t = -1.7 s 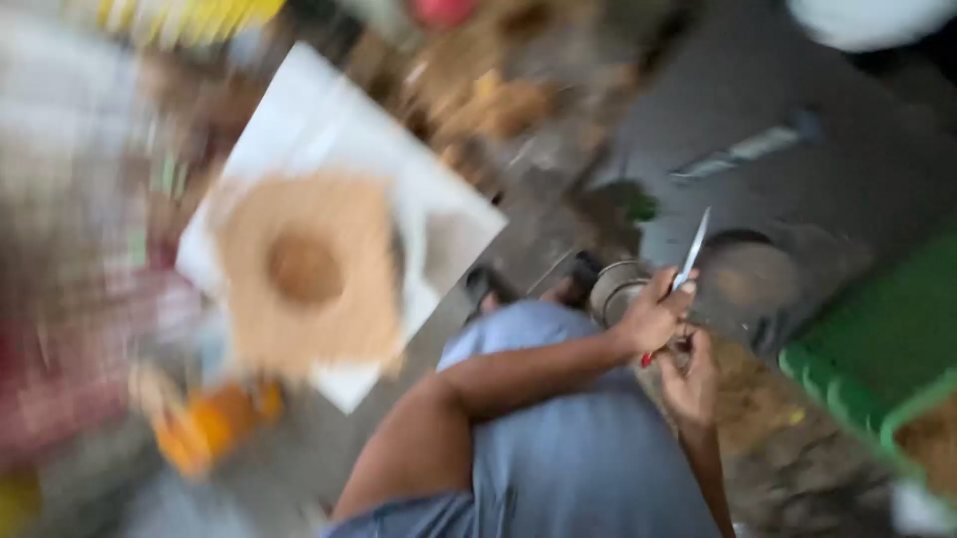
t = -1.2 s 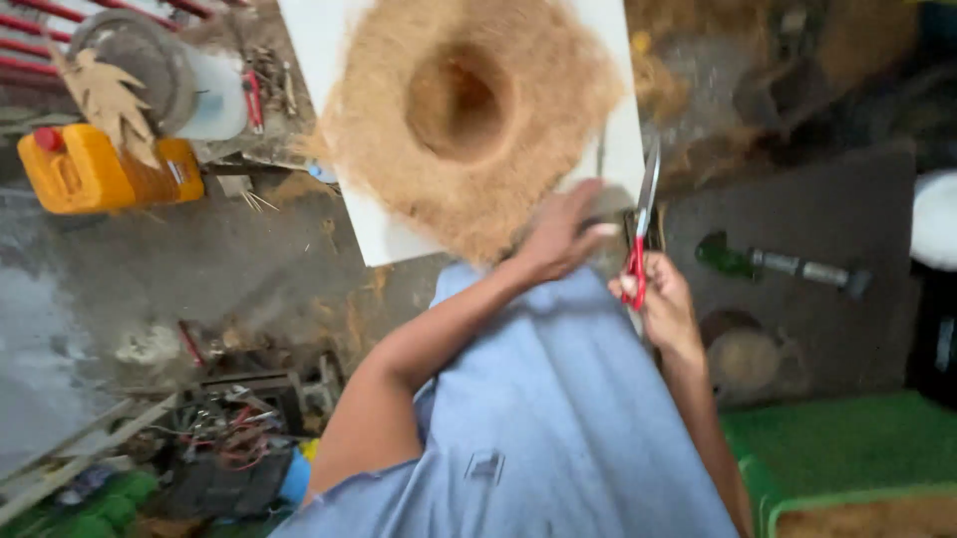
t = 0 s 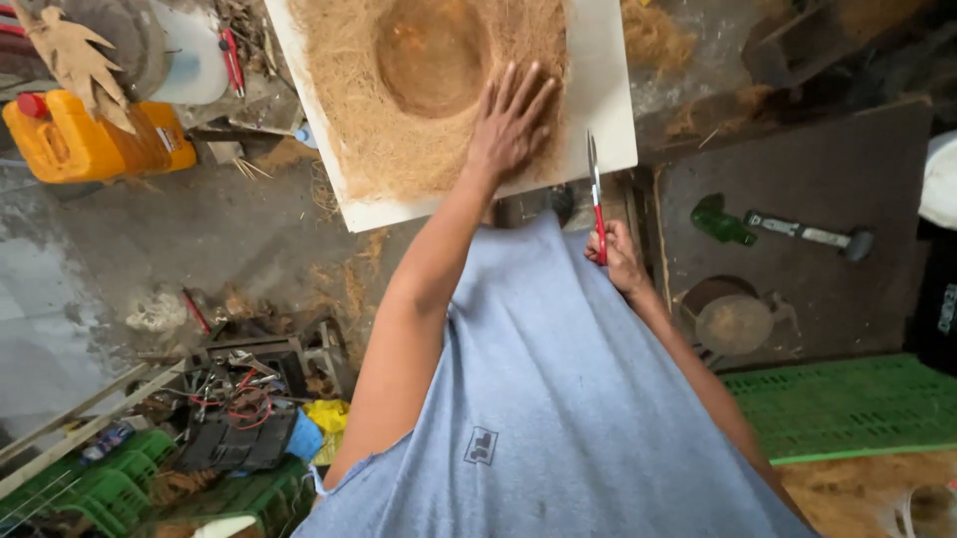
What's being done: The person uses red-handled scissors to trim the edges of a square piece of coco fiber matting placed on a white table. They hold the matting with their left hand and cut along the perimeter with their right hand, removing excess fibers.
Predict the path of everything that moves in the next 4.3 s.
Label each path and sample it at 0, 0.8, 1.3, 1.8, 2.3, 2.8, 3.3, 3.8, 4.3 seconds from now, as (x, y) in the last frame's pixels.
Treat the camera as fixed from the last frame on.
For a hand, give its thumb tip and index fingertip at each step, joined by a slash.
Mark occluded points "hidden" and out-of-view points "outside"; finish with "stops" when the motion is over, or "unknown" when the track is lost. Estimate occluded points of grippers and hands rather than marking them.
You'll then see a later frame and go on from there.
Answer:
red-handled scissors: (597, 200) (601, 204) (590, 186) (589, 181) (586, 179) (585, 178) (582, 174) (581, 173) (586, 181)
left hand: (551, 124)/(553, 79) (566, 189)/(559, 113) (542, 158)/(559, 120) (553, 156)/(563, 121) (554, 158)/(561, 120) (552, 159)/(561, 120) (555, 162)/(562, 125) (556, 125)/(551, 84) (563, 67)/(557, 16)
right hand: (600, 231)/(600, 232) (601, 239)/(601, 232) (600, 219)/(596, 217) (596, 212)/(593, 208) (591, 206)/(588, 203) (588, 206)/(588, 205) (579, 209)/(583, 200) (579, 205)/(582, 200) (589, 216)/(590, 215)

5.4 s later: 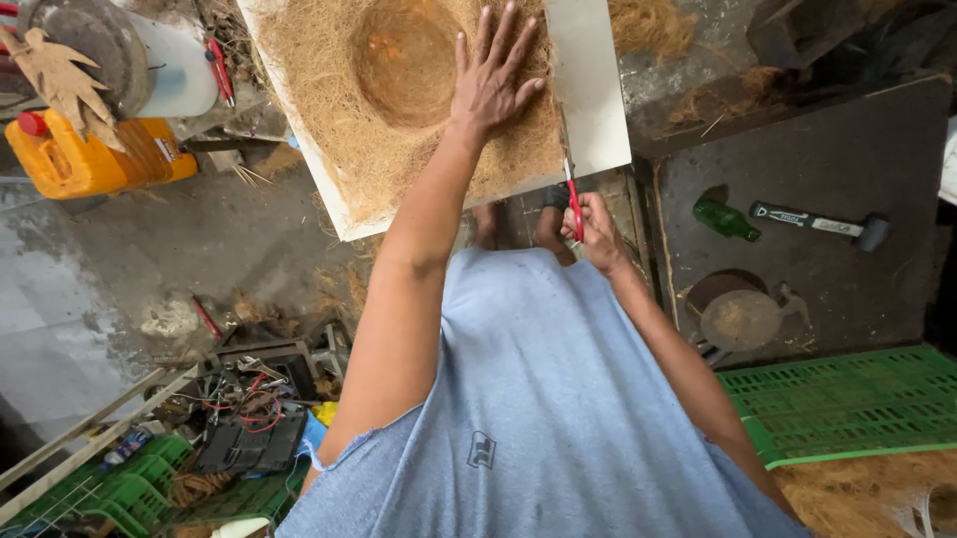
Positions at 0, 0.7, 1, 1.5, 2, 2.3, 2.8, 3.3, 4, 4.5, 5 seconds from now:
red-handled scissors: (570, 178) (568, 168) (567, 163) (567, 153) (561, 152) (558, 149) (561, 162) (567, 179) (554, 138) stops
right hand: (569, 210)/(570, 205) (568, 205)/(569, 198) (559, 201)/(566, 192) (564, 191)/(564, 180) (556, 190)/(560, 178) (554, 182)/(557, 175) (559, 206)/(560, 198) (572, 216)/(569, 209) (547, 174)/(554, 167) stops

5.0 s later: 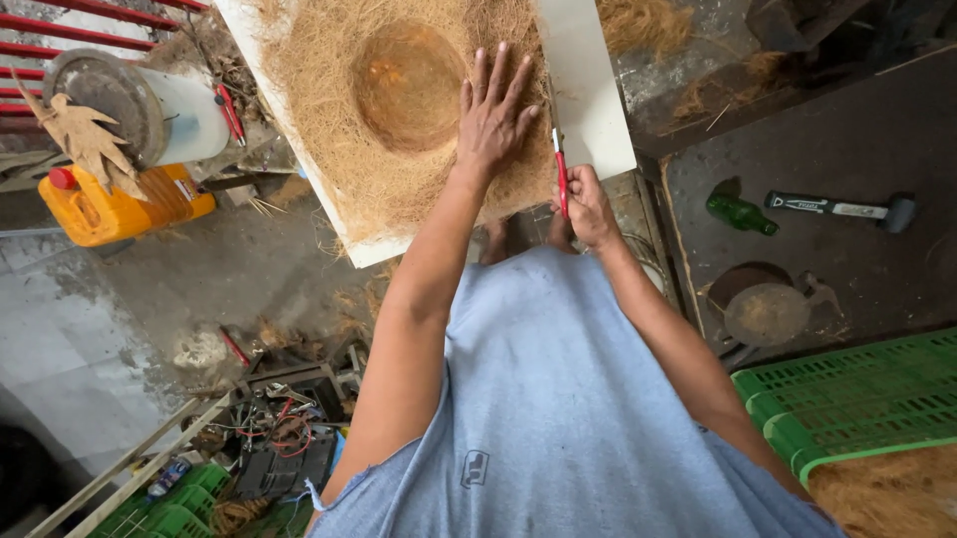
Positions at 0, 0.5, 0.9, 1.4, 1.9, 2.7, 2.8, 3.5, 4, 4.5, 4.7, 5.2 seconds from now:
red-handled scissors: (558, 149) (560, 150) (560, 144) (554, 124) (547, 111) (551, 117) (553, 117) (548, 92) (548, 89) (550, 109) (549, 93) (557, 96)
left hand: (538, 103)/(525, 56) (539, 107)/(527, 58) (539, 112)/(528, 62) (538, 109)/(527, 61) (532, 84)/(528, 40) (534, 89)/(529, 44) (536, 92)/(530, 48) (536, 98)/(530, 51) (536, 101)/(532, 55) stops
right hand: (555, 189)/(560, 181) (555, 188)/(565, 181) (559, 182)/(563, 177) (552, 165)/(558, 160) (543, 150)/(554, 147) (546, 160)/(555, 151) (545, 161)/(555, 153) (540, 126)/(551, 130) (539, 137)/(550, 132) (538, 141)/(548, 146) (539, 125)/(550, 130) (551, 131)/(558, 138)

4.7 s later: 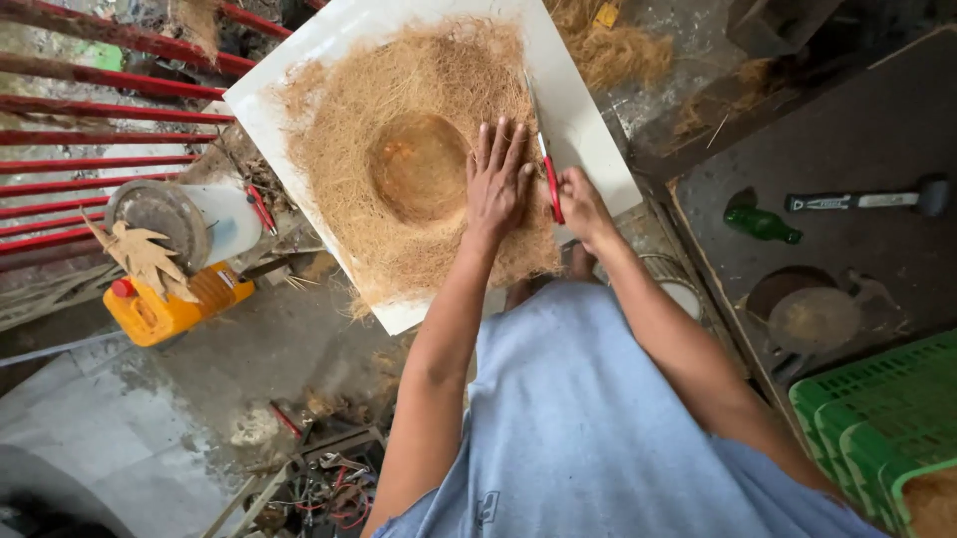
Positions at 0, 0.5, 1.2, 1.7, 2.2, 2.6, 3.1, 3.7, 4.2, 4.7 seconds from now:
red-handled scissors: (544, 152) (553, 156) (539, 120) (538, 121) (545, 127) (538, 100) (537, 101) (599, 182) (608, 197) (609, 207)
coco fiber mat with central hollow: (419, 166) (420, 165) (420, 167) (420, 167) (420, 167) (422, 168) (423, 168) (379, 179) (391, 216) (391, 216)
left hand: (532, 165)/(524, 125) (531, 166)/(522, 127) (532, 170)/(524, 131) (531, 170)/(523, 131) (531, 170)/(521, 131) (531, 174)/(522, 134) (532, 173)/(522, 133) (485, 202)/(476, 164) (528, 262)/(521, 245) (549, 233)/(556, 221)
right hand: (541, 183)/(552, 184) (552, 188)/(560, 192) (533, 148)/(542, 156) (534, 157)/(541, 156) (542, 162)/(547, 163) (533, 124)/(533, 139) (530, 138)/(538, 131) (597, 209)/(606, 210) (613, 226)/(629, 218) (620, 236)/(637, 222)

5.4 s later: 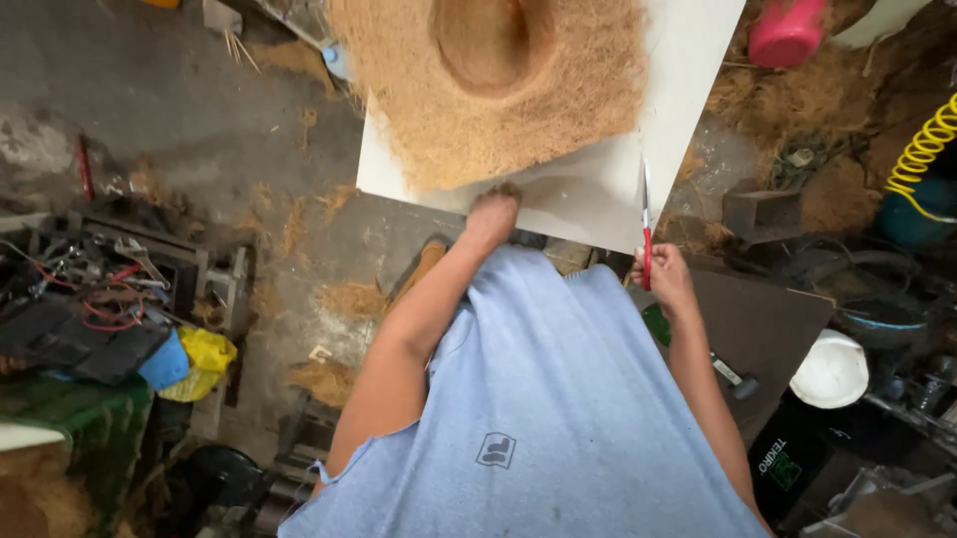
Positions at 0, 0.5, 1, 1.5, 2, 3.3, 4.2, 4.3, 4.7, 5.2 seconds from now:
red-handled scissors: (646, 224) (653, 220) (672, 157) (655, 111) (654, 111) (651, 101) (659, 70) (658, 69) (652, 76) (653, 65)
coco fiber mat with central hollow: (492, 57) (493, 46) (492, 42) (483, 55) (484, 59) (485, 48) (490, 40) stops
left hand: (506, 203)/(506, 209) (541, 226)/(555, 194) (615, 130)/(632, 96) (633, 80)/(630, 36) (632, 77)/(629, 34) (630, 81)/(629, 38) (627, 55)/(630, 8) (626, 57)/(631, 9) (625, 60)/(633, 13) (624, 73)/(629, 28)
right hand: (635, 248)/(647, 249) (649, 242)/(649, 246) (665, 194)/(667, 187) (654, 151)/(656, 144) (651, 147)/(652, 144) (643, 144)/(652, 140) (650, 108)/(659, 110) (651, 106)/(656, 109) (640, 118)/(655, 117) (643, 105)/(653, 106)

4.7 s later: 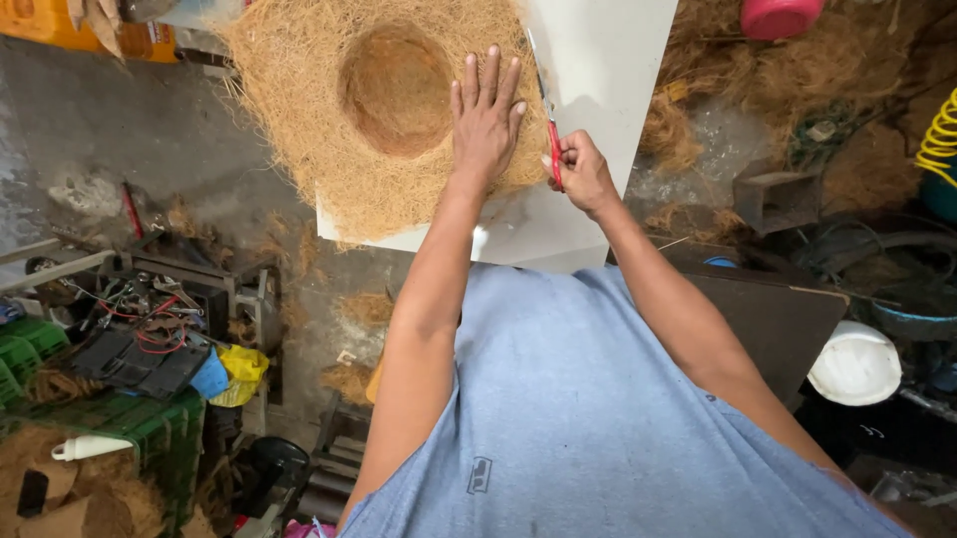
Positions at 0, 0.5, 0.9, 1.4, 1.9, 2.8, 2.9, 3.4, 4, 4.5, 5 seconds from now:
red-handled scissors: (549, 115) (544, 107) (541, 100) (548, 114) (622, 183) (589, 186) (588, 184) (553, 171) (542, 144) (544, 147) (550, 140)
coco fiber mat with central hollow: (396, 91) (397, 91) (397, 90) (401, 92) (398, 112) (418, 136) (418, 136) (402, 106) stops
left hand: (523, 101)/(515, 60) (523, 114)/(517, 72) (524, 114)/(518, 72) (524, 127)/(522, 86) (490, 200)/(490, 177) (450, 242)/(443, 252) (497, 253)/(492, 256) (519, 121)/(514, 80) (517, 123)/(515, 82) (517, 123)/(512, 79) (519, 92)/(511, 45)
right hand: (543, 158)/(558, 155) (540, 148)/(553, 146) (534, 139)/(547, 138) (544, 154)/(555, 158) (632, 218)/(635, 208) (605, 218)/(609, 201) (603, 217)/(607, 204) (548, 214)/(560, 206) (531, 184)/(547, 182) (531, 188)/(549, 181) (544, 177)/(552, 179)

